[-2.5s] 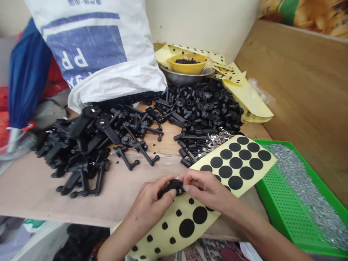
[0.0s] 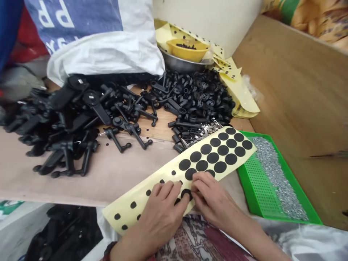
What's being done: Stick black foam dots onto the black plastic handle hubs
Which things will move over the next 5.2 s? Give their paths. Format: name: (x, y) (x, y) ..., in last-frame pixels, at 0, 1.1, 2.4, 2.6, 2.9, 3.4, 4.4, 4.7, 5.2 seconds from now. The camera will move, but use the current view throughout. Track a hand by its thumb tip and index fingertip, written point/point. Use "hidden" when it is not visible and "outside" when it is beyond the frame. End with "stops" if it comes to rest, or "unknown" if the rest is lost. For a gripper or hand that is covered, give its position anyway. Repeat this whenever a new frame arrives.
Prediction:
yellow sheet of black foam dots: (185, 176) (202, 166) stops
black plastic crank handle: (138, 137) (136, 133) (162, 151) (165, 158) (166, 159) (169, 160) (168, 165) stops
black foam ring dot: (186, 195) (169, 176) (186, 156) (184, 157) (181, 161) (179, 162) (174, 165) stops
left hand: (180, 204)/(187, 196) (135, 143)/(133, 138) (148, 157)/(158, 153) (163, 164)/(165, 157) (163, 164)/(172, 160) (161, 165)/(176, 160) (163, 163)/(177, 165) (164, 163)/(180, 164) (167, 165)/(178, 165)
right hand: (196, 191)/(194, 200) (179, 175)/(186, 179) (193, 157)/(200, 163) (192, 158)/(198, 163) (188, 160)/(194, 166) (186, 160)/(191, 168) (182, 164)/(188, 169) stops

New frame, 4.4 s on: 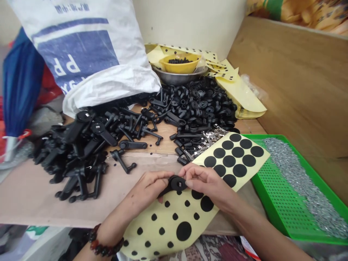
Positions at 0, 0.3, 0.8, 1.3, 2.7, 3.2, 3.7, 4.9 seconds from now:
yellow sheet of black foam dots: (197, 193) (197, 193) (197, 193) (197, 193) (197, 193) (197, 193) (180, 203) (184, 192)
black foam ring dot: (184, 231) (184, 231) (184, 231) (184, 231) (184, 231) (184, 231) (184, 231) (171, 216)
left hand: (167, 182)/(181, 183) (168, 182)/(184, 182) (172, 184)/(183, 182) (177, 187)/(180, 184) unknown

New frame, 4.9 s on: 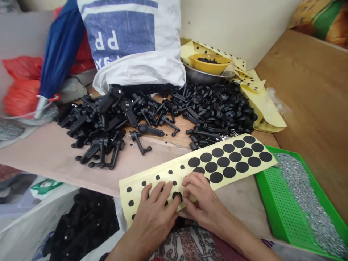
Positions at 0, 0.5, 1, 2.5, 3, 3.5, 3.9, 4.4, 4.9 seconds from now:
yellow sheet of black foam dots: (198, 176) (202, 174) (202, 170) (211, 169) stops
black plastic crank handle: (140, 144) (140, 144) (140, 144) (142, 158) (153, 164) (168, 172) (178, 172) (180, 174) (180, 175)
black foam ring dot: (177, 197) (176, 200) (191, 197) hidden hidden (197, 177) (193, 172) (190, 174) (191, 175)
left hand: (174, 208)/(178, 198) (171, 212)/(176, 205) (162, 196)/(171, 192) (135, 157)/(135, 143) unknown
right hand: (188, 195)/(187, 202) (187, 199)/(184, 207) (198, 190)/(205, 194) unknown

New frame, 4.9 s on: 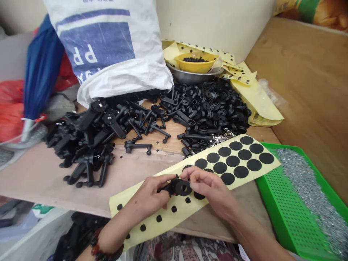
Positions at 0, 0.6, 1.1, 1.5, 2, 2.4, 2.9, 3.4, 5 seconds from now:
yellow sheet of black foam dots: (198, 184) (198, 184) (198, 184) (198, 184) (198, 184) (198, 184) (198, 184) (198, 184) (191, 189)
left hand: (164, 198)/(180, 178) (167, 199)/(182, 180) (170, 198)/(183, 181) (170, 199)/(183, 182) (173, 197)/(184, 183) (170, 198)/(183, 189) (168, 199)/(182, 183) (172, 199)/(182, 184) (101, 235)/(103, 215)
right hand: (190, 185)/(197, 191) (187, 186)/(193, 191) (186, 186)/(193, 191) (187, 187)/(193, 192) (187, 187)/(194, 194) (188, 187)/(194, 193) (187, 187)/(194, 194) (186, 187)/(193, 193) (200, 198)/(196, 198)

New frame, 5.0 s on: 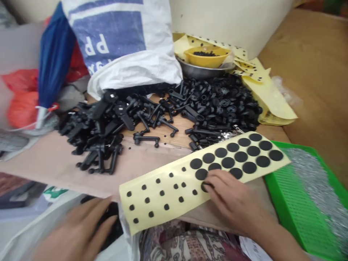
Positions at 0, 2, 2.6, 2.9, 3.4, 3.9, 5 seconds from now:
yellow sheet of black foam dots: (202, 178) (211, 166) stops
black plastic crank handle: (146, 138) (142, 139) (147, 141) (177, 163) (188, 170) (187, 173) (187, 176)
black foam ring dot: (207, 186) hidden (195, 183) (205, 168) (196, 168) (194, 171) (192, 176)
left hand: (114, 215)/(115, 198) (149, 147)/(157, 151) (148, 145)/(151, 137) (183, 164)/(182, 154) (185, 170)/(196, 166) (186, 166)/(195, 167) (191, 173)/(193, 175)

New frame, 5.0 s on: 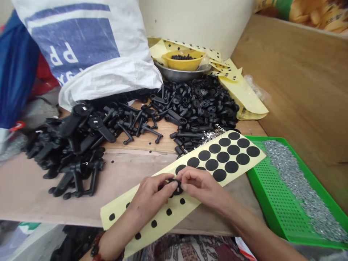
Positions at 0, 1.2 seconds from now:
yellow sheet of black foam dots: (186, 185) (173, 214)
black plastic crank handle: (173, 186) outside
black foam ring dot: (177, 187) outside
left hand: (175, 184)/(179, 185) outside/(85, 246)
right hand: (182, 187)/(189, 191) (156, 245)/(141, 244)

